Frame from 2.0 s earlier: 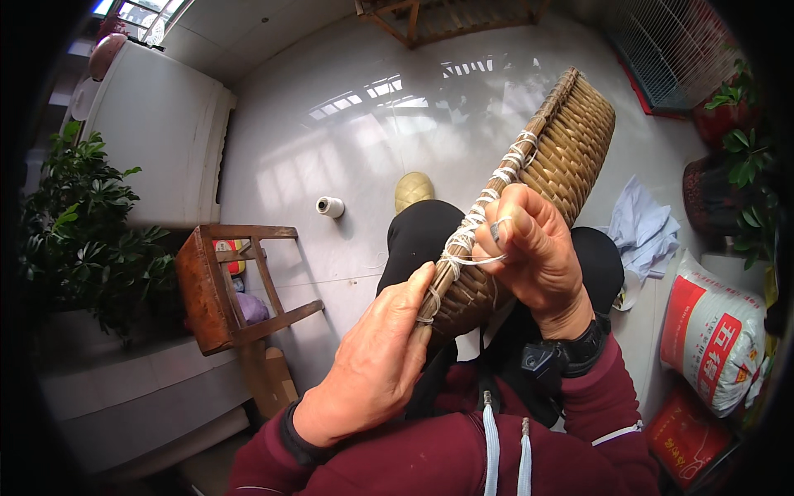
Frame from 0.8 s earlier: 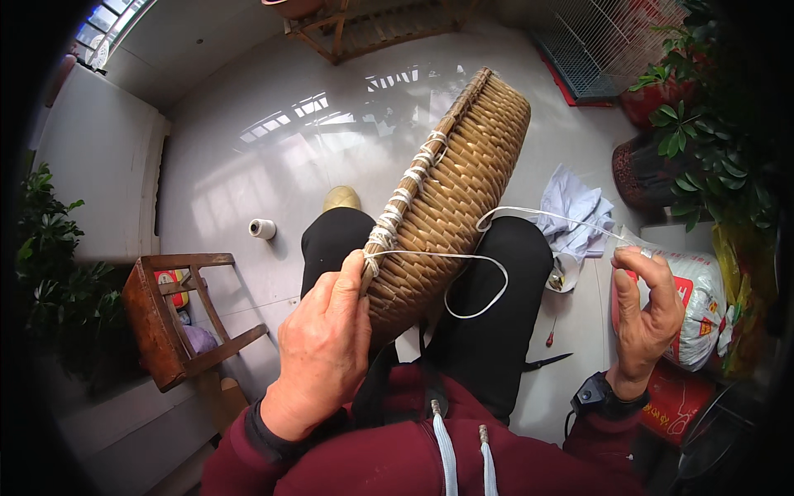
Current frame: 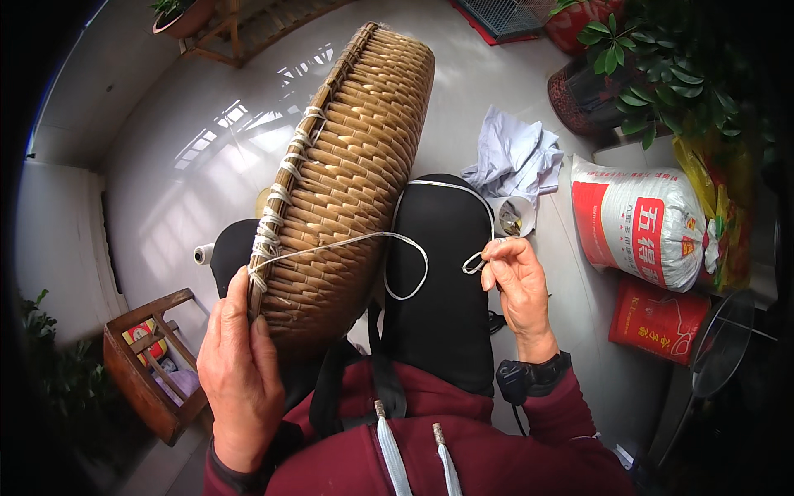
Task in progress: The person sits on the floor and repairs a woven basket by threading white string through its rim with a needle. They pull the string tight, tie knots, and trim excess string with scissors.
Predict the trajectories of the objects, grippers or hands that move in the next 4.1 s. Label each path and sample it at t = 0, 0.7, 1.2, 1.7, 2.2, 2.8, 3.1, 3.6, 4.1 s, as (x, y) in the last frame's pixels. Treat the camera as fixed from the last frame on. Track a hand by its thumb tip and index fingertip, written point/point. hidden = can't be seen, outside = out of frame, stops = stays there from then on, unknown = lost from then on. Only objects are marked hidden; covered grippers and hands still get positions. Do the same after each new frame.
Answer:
woven wicker basket: (345, 192) (346, 191) (344, 196) (341, 203) (335, 192) (327, 179) (328, 181) (333, 190) (335, 181)
length of white string: (424, 254) (423, 258) (425, 257) (426, 258) (425, 257) (437, 252) (399, 241) (396, 230) (392, 225)
metal sewing needle: hidden hidden hidden hidden hidden hidden (360, 319) (288, 296) (282, 292)
right hand: (495, 261)/(495, 254) (510, 265)/(514, 256) (447, 338)/(437, 333) (440, 359)/(426, 351) (521, 311)/(521, 319) (547, 282)/(549, 286) (384, 321)/(375, 306) (333, 313)/(311, 281) (327, 313)/(303, 277)

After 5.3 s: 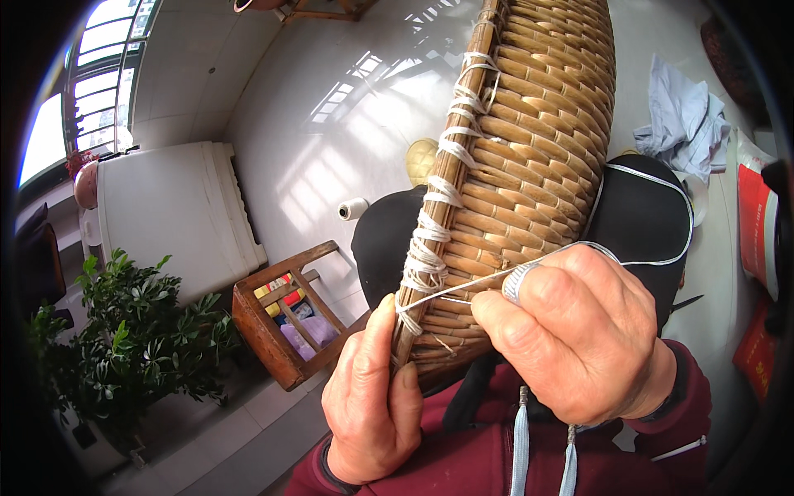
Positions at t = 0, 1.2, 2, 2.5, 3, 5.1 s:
woven wicker basket: (519, 161) (512, 141) (412, 53) (436, 187) (448, 160) (446, 171)
length of white string: (608, 252) (655, 191) (555, 279) (343, 213) hidden (733, 108)
metal sewing needle: (455, 300) (452, 298) (328, 200) (278, 158) hidden hidden
left hand: (400, 362)/(386, 298) (417, 360)/(397, 296) (461, 349)/(439, 296) (472, 351)/(455, 294) (457, 350)/(437, 298) (441, 342)/(409, 289)
right hand: (504, 328)/(494, 294) (490, 303)/(481, 287) (462, 295)/(505, 278) (256, 150)/(283, 161) unknown

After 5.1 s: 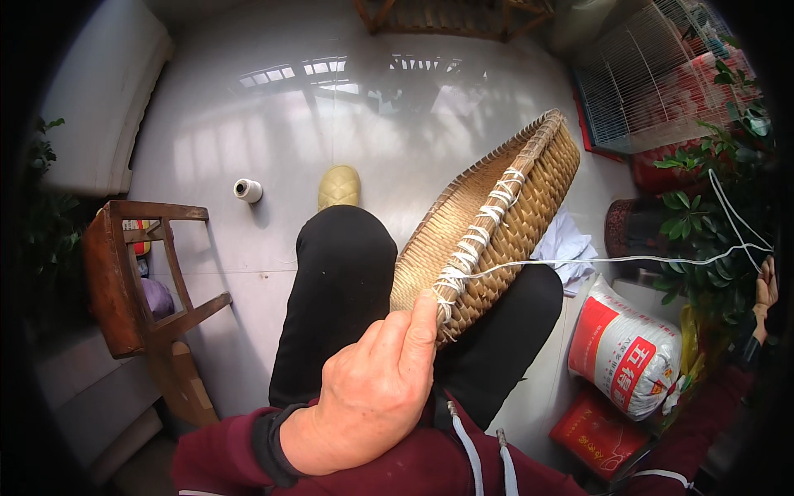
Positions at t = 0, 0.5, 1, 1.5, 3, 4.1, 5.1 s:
woven wicker basket: (490, 229) (507, 229) (512, 237) (493, 231) (540, 192) (522, 249) (484, 224)
length of white string: (608, 260) (564, 255) (496, 263) (489, 291) (490, 178) (523, 295) (484, 380)
left hand: (414, 342)/(428, 292) (408, 341)/(425, 292) (408, 341)/(428, 293) (412, 344)/(427, 293) (441, 337)/(428, 261) (424, 312)/(440, 269) (381, 272)/(383, 227)
right hand: (772, 248)/(771, 232) (675, 265)/(672, 263) (534, 291)/(543, 274) (522, 309)/(526, 299) (450, 238)/(419, 259) (601, 356)/(600, 349) (531, 426)/(526, 428)

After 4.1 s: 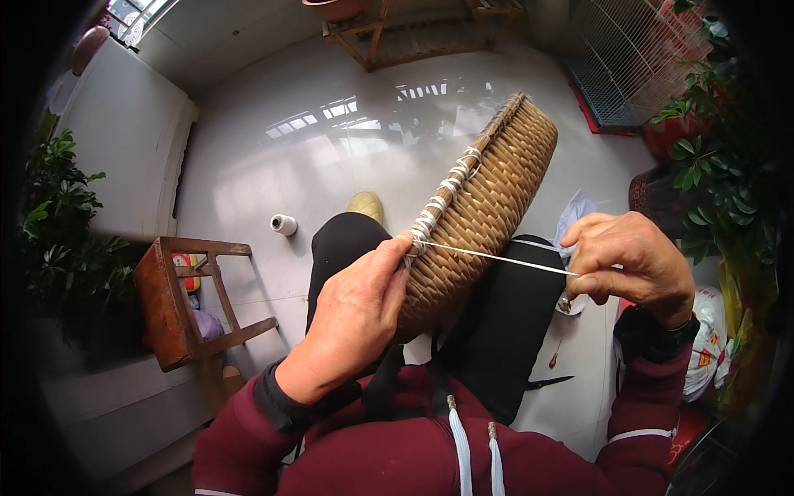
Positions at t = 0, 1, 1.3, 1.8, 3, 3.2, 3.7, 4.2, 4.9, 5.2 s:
woven wicker basket: (478, 211) (471, 210) (470, 204) (443, 194) (472, 209) (470, 210) (469, 204) (473, 195) (467, 191) (492, 163)
length of white string: (502, 259) (508, 369) (497, 378) (463, 413) (490, 301) (472, 312) (548, 293) (540, 290) (430, 265) (411, 233)
metal sewing needle: hidden hidden hidden hidden hidden (464, 286) (417, 252) (421, 277) (414, 212) (411, 176)
left hand: (399, 276)/(408, 239) (356, 242)/(361, 214) (361, 249)/(361, 220) (345, 270)/(324, 243) (383, 274)/(392, 235) (391, 273)/(398, 233) (388, 279)/(397, 236) (390, 280)/(397, 236) (395, 278)/(399, 234) (398, 278)/(398, 234)
right hand: (573, 295)/(574, 290) (577, 423)/(572, 425) (579, 420)/(578, 420) (536, 330)/(532, 335) (574, 291)/(577, 285) (481, 288)/(492, 276) (445, 270)/(443, 252) (433, 277)/(440, 268) (449, 258)/(456, 254) (417, 194)/(421, 195)

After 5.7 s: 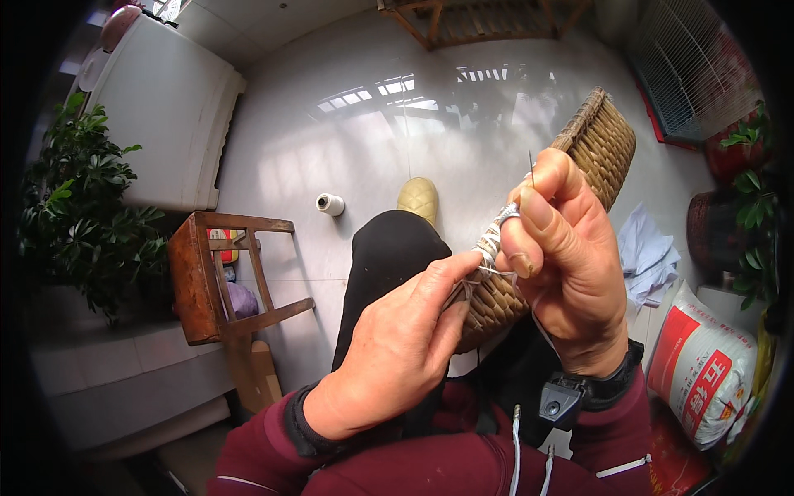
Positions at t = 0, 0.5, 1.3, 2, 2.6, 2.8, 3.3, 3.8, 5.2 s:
woven wicker basket: (593, 167) (544, 220) (548, 224) (547, 220) (546, 214) (553, 207) (529, 230) (521, 231) (530, 199)
length of white string: (502, 273) (549, 277) (512, 264) (506, 263) (496, 263) (490, 262) (553, 302) (561, 309) (651, 295)
metal sewing needle: (531, 167) (515, 223) (495, 283) hidden hidden hidden hidden hidden hidden
left hand: (459, 308)/(473, 254) (450, 307)/(470, 257) (441, 307)/(457, 259) (442, 310)/(462, 261) (448, 308)/(465, 262) (452, 302)/(468, 256) (471, 312)/(483, 264) (479, 318)/(490, 265) (456, 300)/(471, 258)
right hand: (531, 189)/(534, 189) (576, 261)/(586, 250) (522, 314)/(522, 283) (509, 318)/(508, 282) (502, 301)/(511, 284) (493, 293)/(503, 276) (463, 226)/(477, 217) (481, 265)/(512, 250) unknown

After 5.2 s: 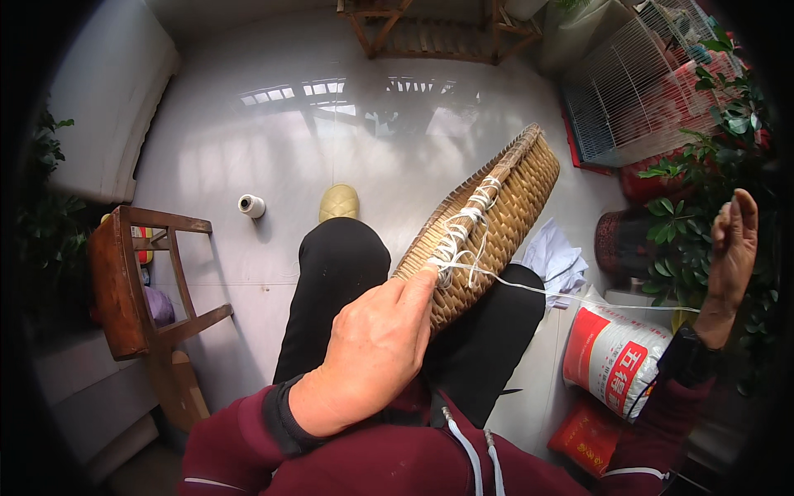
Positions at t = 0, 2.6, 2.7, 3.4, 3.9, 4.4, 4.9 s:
woven wicker basket: (484, 223) (476, 208) (475, 208) (466, 180) (437, 174) (463, 184) (441, 262)
length of white string: (571, 298) (479, 165) (475, 165) (461, 169) (448, 169) (457, 169) (414, 217)
metal sewing needle: hidden (387, 166) (384, 167) (394, 183) (384, 185) (391, 181) hidden
left hand: (416, 306)/(431, 271) (373, 212)/(393, 221) (364, 214)/(384, 223) (385, 298)/(376, 315) (383, 286)/(359, 301) (383, 268)/(357, 292) (390, 220)/(405, 250)
right hand: (691, 207)/(689, 186) (390, 196)/(398, 190) (386, 201)/(395, 196) (385, 216)/(399, 208) (384, 224)/(392, 216) (385, 214)/(394, 206) (414, 183)/(413, 183)

